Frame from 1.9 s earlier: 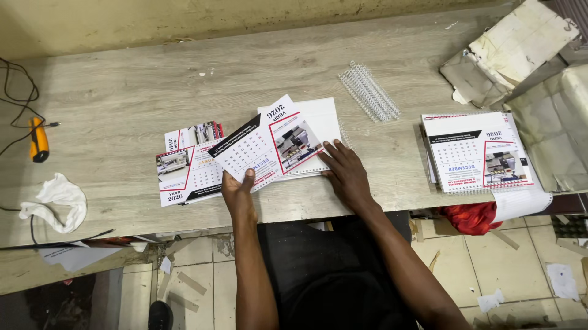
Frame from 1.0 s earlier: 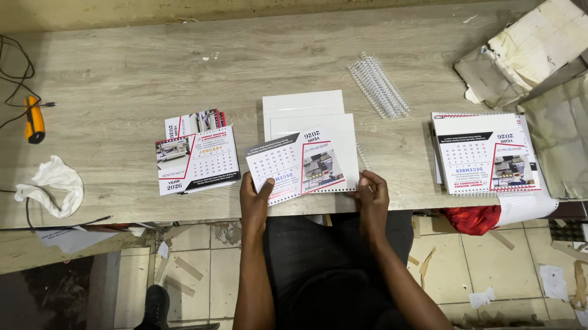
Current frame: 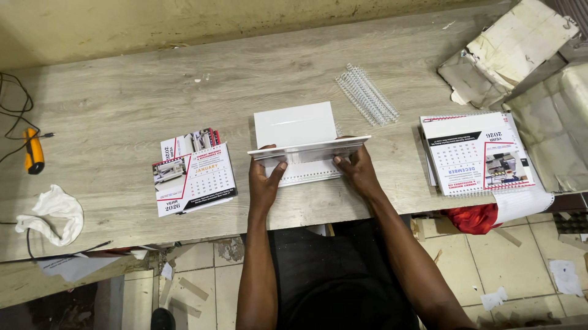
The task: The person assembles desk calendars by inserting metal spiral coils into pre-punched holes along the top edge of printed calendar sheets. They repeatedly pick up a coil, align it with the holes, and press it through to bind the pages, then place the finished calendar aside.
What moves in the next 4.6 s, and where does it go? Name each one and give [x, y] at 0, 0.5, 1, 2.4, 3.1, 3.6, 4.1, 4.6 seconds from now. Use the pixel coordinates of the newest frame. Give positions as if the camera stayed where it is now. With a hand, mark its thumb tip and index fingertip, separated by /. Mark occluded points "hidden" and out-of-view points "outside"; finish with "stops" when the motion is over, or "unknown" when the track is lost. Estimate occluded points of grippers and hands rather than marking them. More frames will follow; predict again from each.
printed calendar page set: [308, 153] [306, 170] [307, 180] [305, 178] [304, 179] [304, 178] [308, 163] [309, 163]
white cardboard calendar stand: [310, 148] [304, 156] [305, 171] [302, 169] [301, 170] [302, 168] [306, 155] [307, 154]
metal spiral coil: [339, 131] [343, 141] [348, 152] [304, 206] [310, 208] [312, 207] [316, 191] [316, 190]
left hand: [287, 165]/[275, 148] [290, 184]/[280, 176] [286, 203]/[283, 201] [278, 226]/[282, 209] [279, 210]/[284, 212] [280, 210]/[283, 209] [286, 196]/[289, 197] [285, 195]/[290, 200]
right hand: [338, 164]/[343, 145] [335, 181]/[340, 164] [358, 165]/[360, 159] [296, 211]/[285, 205] [290, 237]/[284, 231] [295, 207]/[296, 215] [297, 192]/[298, 201] [306, 189]/[302, 199]

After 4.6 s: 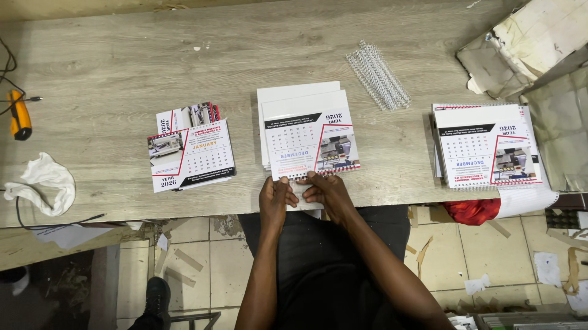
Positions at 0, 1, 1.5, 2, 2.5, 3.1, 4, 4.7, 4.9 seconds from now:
printed calendar page set: [311, 146] [315, 144] [317, 146] [319, 148] [349, 146] [516, 141] [485, 136] stops
white cardboard calendar stand: [310, 136] [313, 134] [315, 136] [318, 138] [343, 138] [513, 152] [488, 147] stops
metal spiral coil: [317, 174] [318, 173] [320, 174] [323, 177] [360, 179] [507, 106] [474, 106] stops
white cardboard calendar stand: [298, 93] [298, 93] [298, 93] [298, 93] [298, 93] [298, 93] [301, 131] stops
left hand: [285, 178]/[289, 182] [286, 168]/[291, 185] [288, 171]/[290, 176] [292, 173]/[295, 183] [297, 183]/[306, 189] [301, 189]/[306, 190] [225, 175]/[221, 167] [227, 180]/[220, 165] [228, 181]/[222, 166]
right hand: [306, 173]/[301, 182] [350, 165]/[348, 172] [343, 174]/[345, 169] [347, 171]/[351, 168] [364, 170]/[365, 159] [524, 110]/[507, 105] [317, 169]/[314, 146] [361, 181]/[355, 175] [352, 180]/[347, 176]

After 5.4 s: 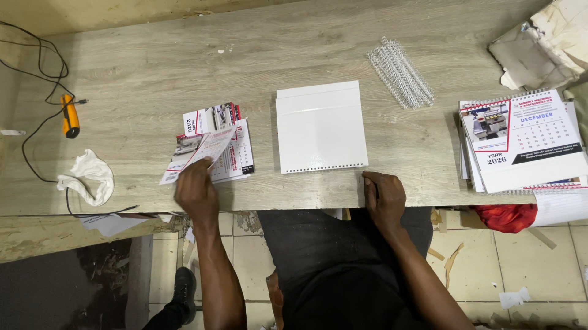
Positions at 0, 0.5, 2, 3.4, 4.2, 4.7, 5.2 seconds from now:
printed calendar page set: [198, 155] [304, 219] [327, 139] [323, 152] stops
white cardboard calendar stand: [322, 130] [322, 130] [328, 134] [321, 144] stops
metal spiral coil: hidden hidden hidden hidden [378, 109] [339, 169] [322, 182]
left hand: [205, 168]/[214, 164] [298, 205]/[304, 201] [292, 147]/[290, 135] [294, 178]/[295, 179] [275, 176]/[290, 180] [290, 196]/[297, 188] [294, 196]/[297, 188]
right hand: [369, 179]/[364, 177] [323, 225]/[314, 211] [354, 144]/[358, 116] [390, 105]/[397, 95] [389, 136]/[386, 116] [351, 170]/[342, 162] [304, 190]/[300, 185]

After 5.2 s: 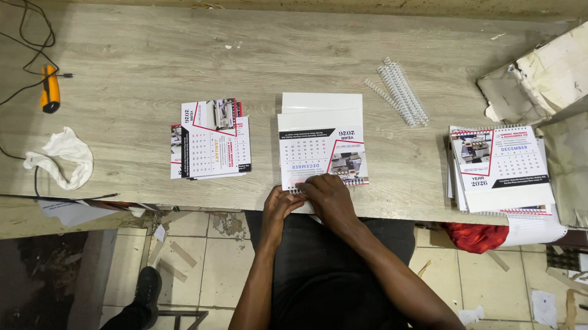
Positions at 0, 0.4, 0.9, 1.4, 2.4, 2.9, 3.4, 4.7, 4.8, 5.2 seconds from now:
printed calendar page set: [323, 159] [323, 158] [323, 157] [323, 158] [322, 155] [323, 155] [325, 155] [442, 166] [488, 167] [506, 179]
white cardboard calendar stand: [322, 151] [322, 150] [322, 149] [322, 150] [322, 147] [323, 147] [325, 146] [435, 153] [486, 156] [505, 170]
metal spiral coil: [322, 187] [322, 187] [326, 189] [326, 188] [327, 183] [326, 184] [328, 183] [460, 200] [493, 205] [508, 212]
left hand: [291, 198]/[293, 190] [293, 190]/[297, 190] [291, 186]/[295, 186] [292, 185]/[297, 188] [292, 184]/[295, 189] [293, 179]/[295, 194] [298, 180]/[300, 187] [290, 178]/[298, 186] [285, 178]/[293, 184] [292, 179]/[297, 184]
right hand: [303, 192]/[299, 187] [303, 192]/[296, 187] [304, 203]/[305, 201] [310, 185]/[306, 194] [319, 183]/[319, 188] [343, 183]/[339, 188] [350, 178]/[351, 181] [472, 181]/[464, 176] [513, 195]/[506, 192] [538, 204]/[515, 222]

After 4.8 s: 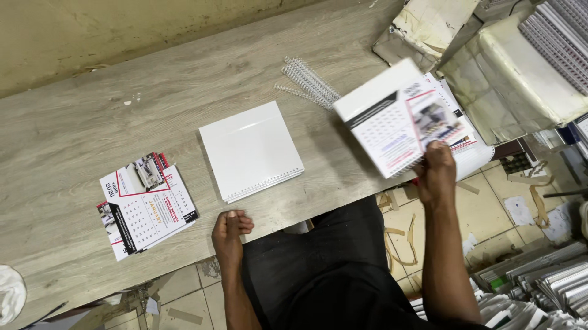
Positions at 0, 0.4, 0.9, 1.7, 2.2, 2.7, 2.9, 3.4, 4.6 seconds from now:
printed calendar page set: [402, 126] [427, 128] stops
white cardboard calendar stand: [397, 117] [422, 120] stops
metal spiral coil: [420, 159] [440, 156] stops
printed calendar page set: [142, 204] [142, 204] [142, 204] [142, 204] [142, 204] [140, 199] [140, 200] [129, 183] [273, 172]
white cardboard calendar stand: [251, 150] [251, 150] [251, 150] [249, 151] [255, 164] [255, 164] [255, 164] [255, 164] [247, 166]
left hand: [230, 212]/[243, 214] [236, 211]/[245, 213] [263, 190]/[251, 172] [237, 209]/[215, 194] [226, 231]/[211, 216] [169, 185]/[144, 193] [166, 184]/[151, 192] [140, 193]/[127, 186] [217, 219]/[210, 210]
right hand: [432, 143]/[426, 142] [459, 139]/[450, 161] [326, 184]/[329, 191] [294, 189]/[293, 169] [313, 192]/[312, 175] [319, 169]/[312, 169] [319, 168]/[312, 169] [324, 169]/[315, 167] [304, 168]/[298, 155]

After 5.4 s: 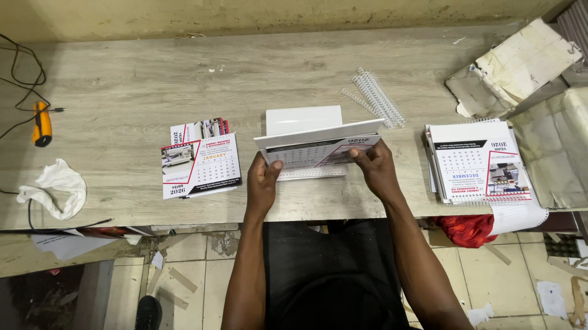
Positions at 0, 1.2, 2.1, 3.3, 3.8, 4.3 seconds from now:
printed calendar page set: [322, 152] [313, 161] stops
white cardboard calendar stand: [319, 136] [311, 152] [310, 155] stops
metal spiral coil: [361, 103] [361, 103] [375, 136] [345, 228] [313, 205] [313, 195]
left hand: [279, 160]/[283, 150] [285, 188]/[288, 190] [276, 181]/[285, 187] [308, 225]/[313, 223] [283, 214]/[288, 207] [291, 202]/[289, 197]
right hand: [353, 151]/[356, 136] [363, 138]/[361, 139] [378, 141]/[386, 122] [306, 244]/[308, 232] [310, 209]/[305, 200] [302, 195]/[296, 191]

